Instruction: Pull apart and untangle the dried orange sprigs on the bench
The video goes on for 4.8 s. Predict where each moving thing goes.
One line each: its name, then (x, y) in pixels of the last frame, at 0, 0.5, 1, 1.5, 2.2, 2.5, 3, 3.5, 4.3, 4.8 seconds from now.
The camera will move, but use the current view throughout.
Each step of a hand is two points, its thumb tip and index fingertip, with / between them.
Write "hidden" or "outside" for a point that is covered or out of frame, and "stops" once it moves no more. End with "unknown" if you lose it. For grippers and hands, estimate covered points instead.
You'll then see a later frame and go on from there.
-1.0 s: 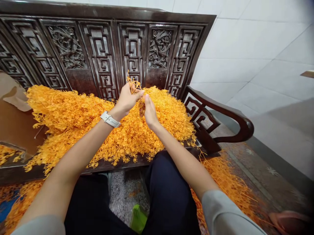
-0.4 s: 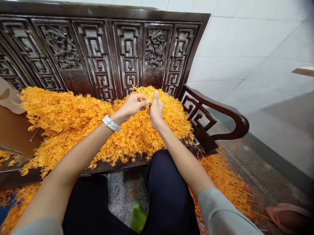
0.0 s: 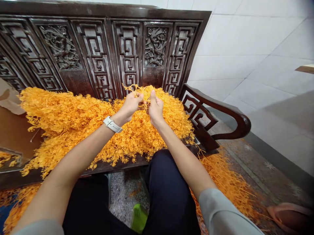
dried orange sprig with curved stems: (139, 93) (142, 87) (125, 85) (142, 97) (145, 72) (124, 83) (141, 84) (120, 81) (130, 82) (103, 84)
left hand: (144, 95)/(141, 98) (141, 103)/(140, 95) (130, 84)/(126, 86) (144, 105)/(137, 102) (137, 90)/(133, 88) (131, 84)/(127, 86) (139, 97)/(137, 91) (117, 89)/(110, 82) (127, 88)/(123, 85) (100, 88)/(95, 91)
right hand: (154, 87)/(151, 103) (157, 84)/(158, 103) (149, 94)/(148, 98) (149, 91)/(151, 100) (156, 91)/(158, 96) (151, 93)/(152, 91) (139, 99)/(142, 103) (148, 102)/(146, 104) (141, 94)/(144, 106) (149, 105)/(142, 105)

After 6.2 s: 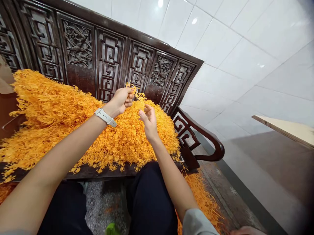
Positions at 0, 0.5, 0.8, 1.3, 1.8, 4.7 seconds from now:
dried orange sprig with curved stems: (134, 93) (141, 98) (134, 92) (141, 93) (131, 88) (122, 103)
left hand: (134, 93)/(132, 91) (144, 108)/(137, 108) (137, 99)/(133, 100) (142, 98)/(138, 99) (131, 88)/(123, 92) (122, 110)/(112, 109)
right hand: (138, 111)/(142, 106) (156, 107)/(150, 114) (148, 109)/(144, 108) (140, 120)/(133, 118) (146, 113)/(149, 113) (120, 147)/(124, 143)

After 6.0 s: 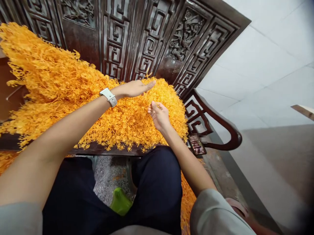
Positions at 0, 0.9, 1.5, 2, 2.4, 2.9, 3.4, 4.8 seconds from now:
dried orange sprig with curved stems: (146, 80) (156, 65) (159, 90) (168, 96) (157, 97) (185, 128) hidden hidden
left hand: (155, 87)/(142, 96) (149, 82)/(146, 83) (157, 97)/(147, 98) (171, 102)/(157, 101) (166, 101)/(154, 103) (182, 139)/(180, 140) (167, 158)/(167, 157) (44, 193)/(45, 192)
right hand: (152, 101)/(153, 105) (150, 106)/(150, 112) (163, 94)/(162, 91) (179, 93)/(179, 96) (195, 97)/(196, 92) (184, 126)/(180, 122) unknown

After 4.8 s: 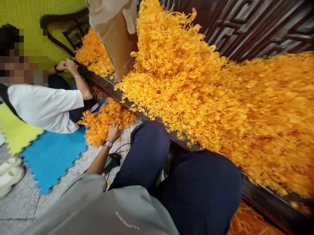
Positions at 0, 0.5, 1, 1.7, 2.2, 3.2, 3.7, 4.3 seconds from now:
branching dried orange flower sprig: hidden hidden (195, 50) hidden hidden hidden hidden outside
left hand: (122, 129)/(122, 128) (159, 91)/(158, 84) (207, 27)/(200, 39) unknown

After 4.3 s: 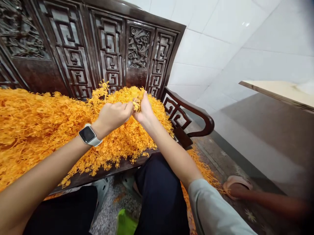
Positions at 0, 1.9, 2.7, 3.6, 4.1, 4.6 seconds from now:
branching dried orange flower sprig: (120, 101) (127, 97) (115, 95) (117, 91) (129, 90) (129, 96)
left hand: (130, 108)/(125, 114) (127, 70)/(128, 91) (112, 68)/(115, 88) (119, 69)/(121, 88) (125, 76)/(132, 84) (133, 95)/(127, 94)

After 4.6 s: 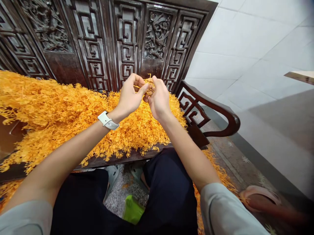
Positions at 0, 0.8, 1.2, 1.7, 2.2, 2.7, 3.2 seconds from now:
branching dried orange flower sprig: (146, 86) (149, 97) (133, 86) (132, 78) (144, 75) (138, 72) (128, 73)
left hand: (150, 86)/(143, 84) (155, 85)/(144, 98) (141, 62)/(138, 81) (125, 55)/(128, 72) (144, 69)/(140, 82) (147, 76)/(141, 86) (134, 73)/(132, 81)
right hand: (154, 74)/(145, 82) (161, 64)/(156, 89) (166, 71)/(157, 87) (135, 89)/(140, 92) (143, 81)/(145, 89) (146, 77)/(146, 85) (150, 90)/(146, 91)

